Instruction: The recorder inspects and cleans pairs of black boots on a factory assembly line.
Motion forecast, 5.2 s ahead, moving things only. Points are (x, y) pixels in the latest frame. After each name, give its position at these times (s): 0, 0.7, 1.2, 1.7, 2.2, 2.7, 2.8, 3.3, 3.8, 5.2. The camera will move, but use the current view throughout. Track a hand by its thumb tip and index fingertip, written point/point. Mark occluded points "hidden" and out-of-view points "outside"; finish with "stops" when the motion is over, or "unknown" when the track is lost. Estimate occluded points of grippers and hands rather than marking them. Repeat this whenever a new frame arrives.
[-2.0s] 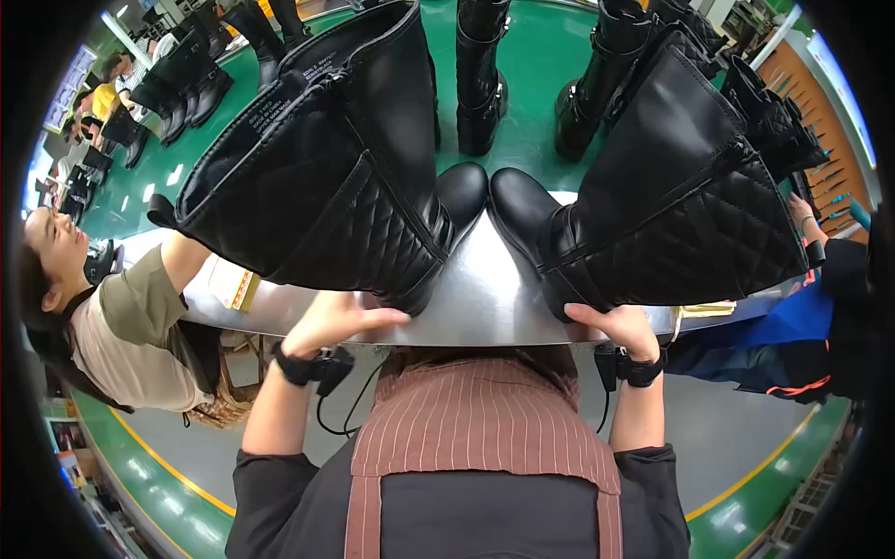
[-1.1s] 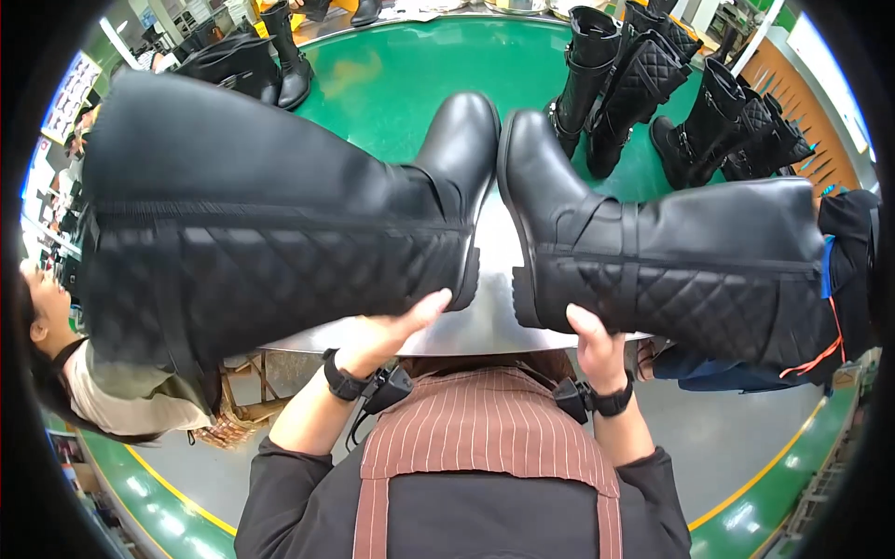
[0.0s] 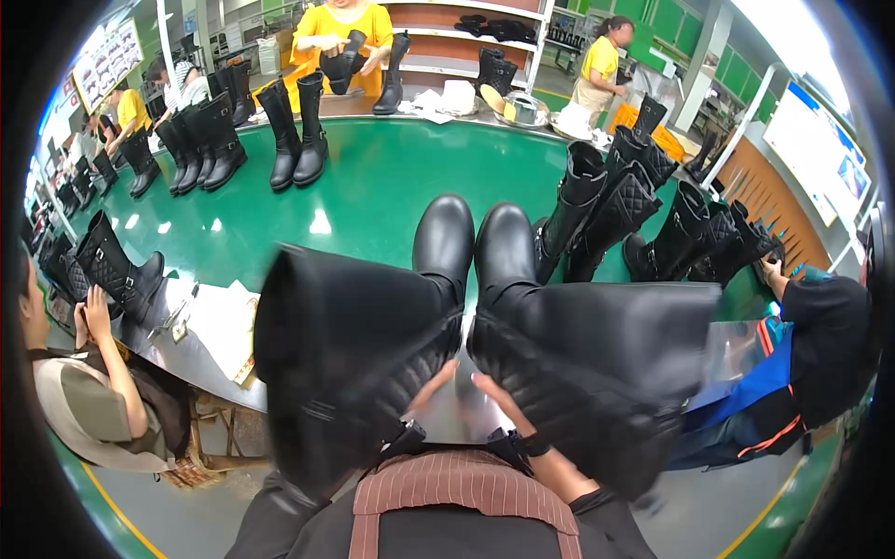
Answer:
black quilted tall boot: (378, 342) (607, 363) (559, 268) (432, 218) (439, 230) (454, 249) (503, 261) (581, 353) (591, 361) (587, 308)
black quilted tall boot: (580, 349) (547, 271) (531, 386) (542, 220) (541, 233) (539, 252) (507, 376) (608, 411) (617, 421) (635, 360)
left hand: (449, 368)/(450, 358) (443, 337)/(435, 294) (408, 314)/(450, 313) (376, 322)/(411, 309) (384, 325)/(418, 309) (391, 326)/(456, 320) (400, 322)/(449, 316) (472, 341)/(501, 357) (446, 345)/(471, 317) (480, 350)/(474, 290)
right hand: (478, 371)/(484, 340) (547, 344)/(514, 336) (561, 349)/(525, 340) (568, 350)/(540, 332) (571, 348)/(543, 331) (554, 358)/(520, 336) (529, 367)/(546, 324) (546, 370)/(535, 348) (573, 376)/(566, 347) (596, 356)/(595, 334)

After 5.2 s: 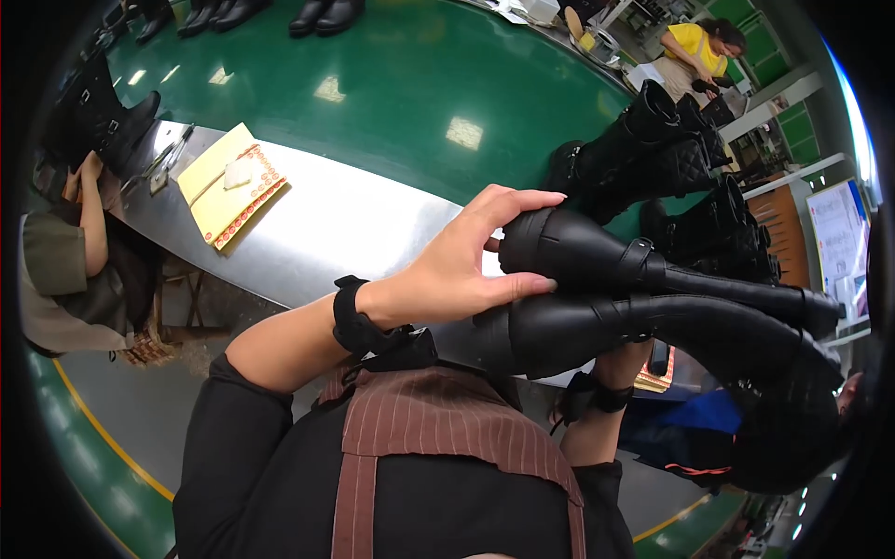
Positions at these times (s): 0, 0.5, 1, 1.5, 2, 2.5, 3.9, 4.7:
black quilted tall boot: (650, 268) (637, 257) (632, 267) (618, 238) (607, 216) (515, 192) (485, 9) (477, 11)
black quilted tall boot: (657, 335) (642, 315) (643, 325) (633, 235) (521, 178) (459, 127) outside outside
left hand: (552, 275)/(560, 202) (561, 266)/(561, 225) (564, 283)/(580, 228) (487, 284)/(489, 234) (476, 312)/(506, 259) (493, 282)/(476, 224) (465, 62)/(446, 36) (414, 63)/(400, 49)
right hand: (624, 316)/(628, 293) (601, 321)/(604, 298) (619, 317)/(595, 295) (610, 250)/(593, 246) (519, 323)/(568, 277) (475, 368)/(498, 307) (536, 373)/(547, 361) (543, 357)/(551, 348)

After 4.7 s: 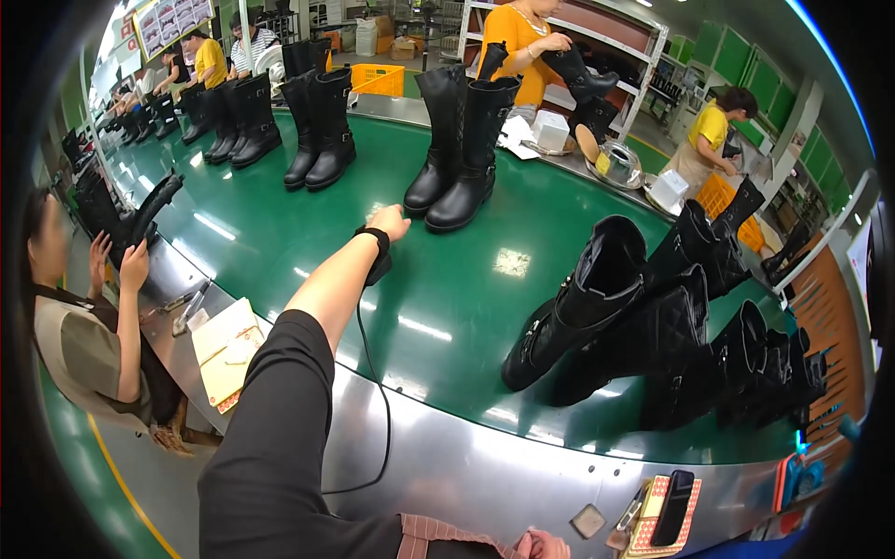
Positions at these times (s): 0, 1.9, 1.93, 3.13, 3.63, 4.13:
black quilted tall boot: (473, 157) (284, 326) (291, 347) outside outside (285, 437)
black quilted tall boot: (438, 143) (243, 369) (250, 389) outside outside (408, 536)
small red sticker: hidden hidden hidden (627, 532) outside (490, 508)
left hand: (414, 226)/(402, 208) (240, 153)/(248, 182) (236, 169)/(244, 200) unknown
right hand: (526, 539)/(534, 531) (639, 541)/(642, 539) (644, 540)/(648, 537) (630, 536)/(633, 536) outside outside/(440, 555)

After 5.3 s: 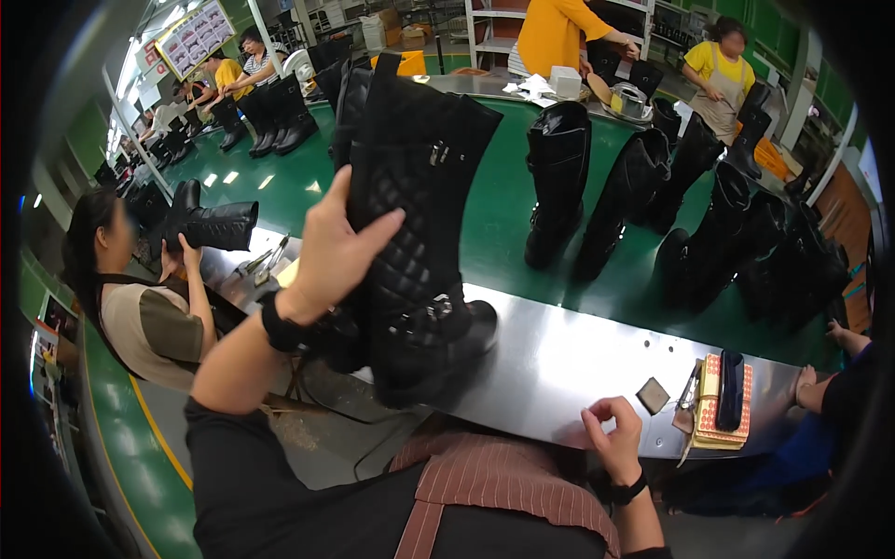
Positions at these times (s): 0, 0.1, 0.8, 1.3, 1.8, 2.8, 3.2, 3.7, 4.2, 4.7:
black quilted tall boot: (347, 210) (344, 210) (467, 97) stops
black quilted tall boot: (413, 245) (418, 191) (492, 93) (504, 93) stops
pair of black buckled boots: (587, 196) (587, 196) (587, 196) (587, 196) (584, 180) (418, 154) (402, 167) stops
black quilted tall boot: (657, 147) (657, 147) (657, 147) (657, 147) (657, 147) (657, 147) (657, 147) (657, 147) (629, 182) (581, 194)
black quilted tall boot: (688, 168) (688, 168) (688, 168) (688, 168) (688, 168) (688, 168) (688, 168) (688, 168) (653, 184) (630, 206)
left hand: (397, 215)/(382, 177) (396, 170)/(381, 134) (482, 99)/(467, 85) (485, 115)/(477, 117) (577, 254)/(567, 198) (416, 163)/(399, 160) (439, 192)/(414, 192) (663, 153)/(668, 103) (686, 152)/(671, 129) (653, 119)/(621, 109)
right hand: (586, 414)/(595, 412) (595, 418)/(603, 420) (590, 441)/(598, 441) (598, 425)/(602, 432) (593, 416)/(596, 419) (595, 415)/(598, 418) (592, 413)/(596, 416) (584, 416)/(590, 419) (581, 422)/(587, 424) (589, 414)/(594, 417)

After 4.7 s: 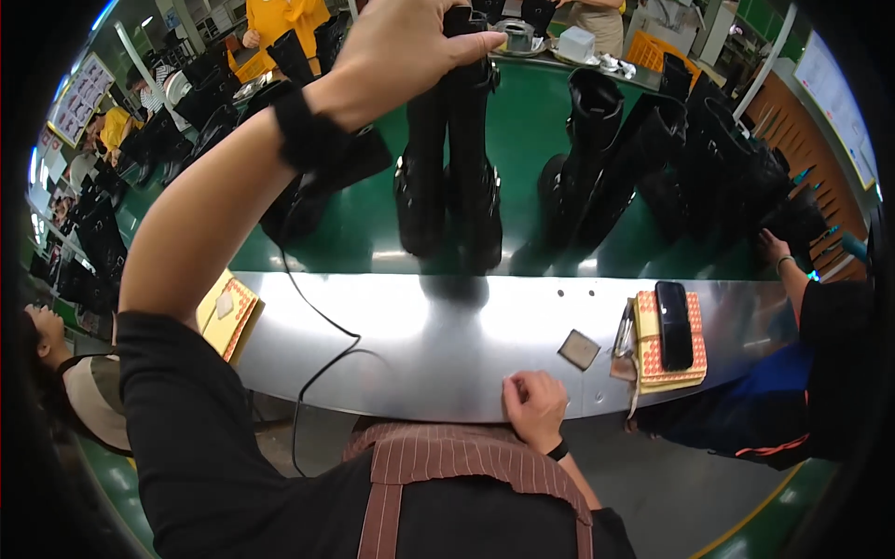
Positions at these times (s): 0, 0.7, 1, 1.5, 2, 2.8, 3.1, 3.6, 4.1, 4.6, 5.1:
black quilted tall boot: (424, 154) (347, 231) (372, 241) (284, 329) (284, 329) (280, 319) (303, 327) (294, 305) (327, 302) (323, 362) (304, 349)
black quilted tall boot: (475, 154) (407, 289) (476, 319) (492, 303) (497, 304) (535, 301) stops
left hand: (482, 43)/(441, 44) (405, 373)/(374, 340) (375, 401)/(422, 334) (285, 410)/(139, 312) (150, 475)/(135, 404) (269, 363)/(248, 347) (288, 403)/(267, 391) (271, 357)/(262, 323) (250, 314)/(232, 306) (271, 514)/(272, 480) (229, 496)/(231, 467)
right hand: (510, 381)/(515, 383) (406, 390)/(441, 317) (419, 372)/(432, 334) (451, 368)/(463, 342) (459, 364)/(471, 345) (497, 412)/(508, 414) (362, 380)/(364, 348) (295, 327)/(326, 353) (398, 370)/(414, 372) (376, 349)/(392, 306) (371, 301)/(374, 284)

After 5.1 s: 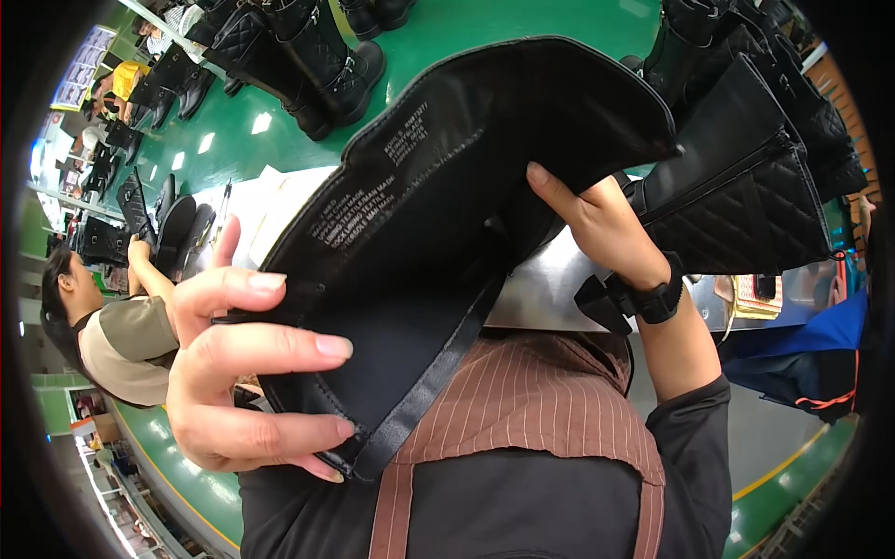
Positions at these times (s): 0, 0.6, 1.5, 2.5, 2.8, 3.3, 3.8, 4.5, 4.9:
black quilted tall boot: (447, 231) (459, 171) (432, 174) (445, 165) (391, 156) (394, 140) stops
black quilted tall boot: (727, 189) (727, 189) (727, 189) (727, 189) (727, 189) (693, 199) (699, 186) (707, 194) (688, 175)
left hand: (326, 480)/(326, 435) (429, 347)/(234, 160) (480, 314)/(466, 254) (473, 273)/(460, 242) (441, 261)/(421, 232) (674, 267)/(658, 200) (686, 208)/(676, 232) (649, 170)/(648, 84) (595, 118)/(604, 92)
right hand: (527, 171)/(516, 154) (530, 143)/(509, 152) (492, 256)/(502, 264) (540, 247)/(523, 220) (773, 256)/(802, 176) (739, 294)/(738, 254) (725, 236)/(747, 206) (766, 302)/(763, 294) (783, 285)/(782, 289)

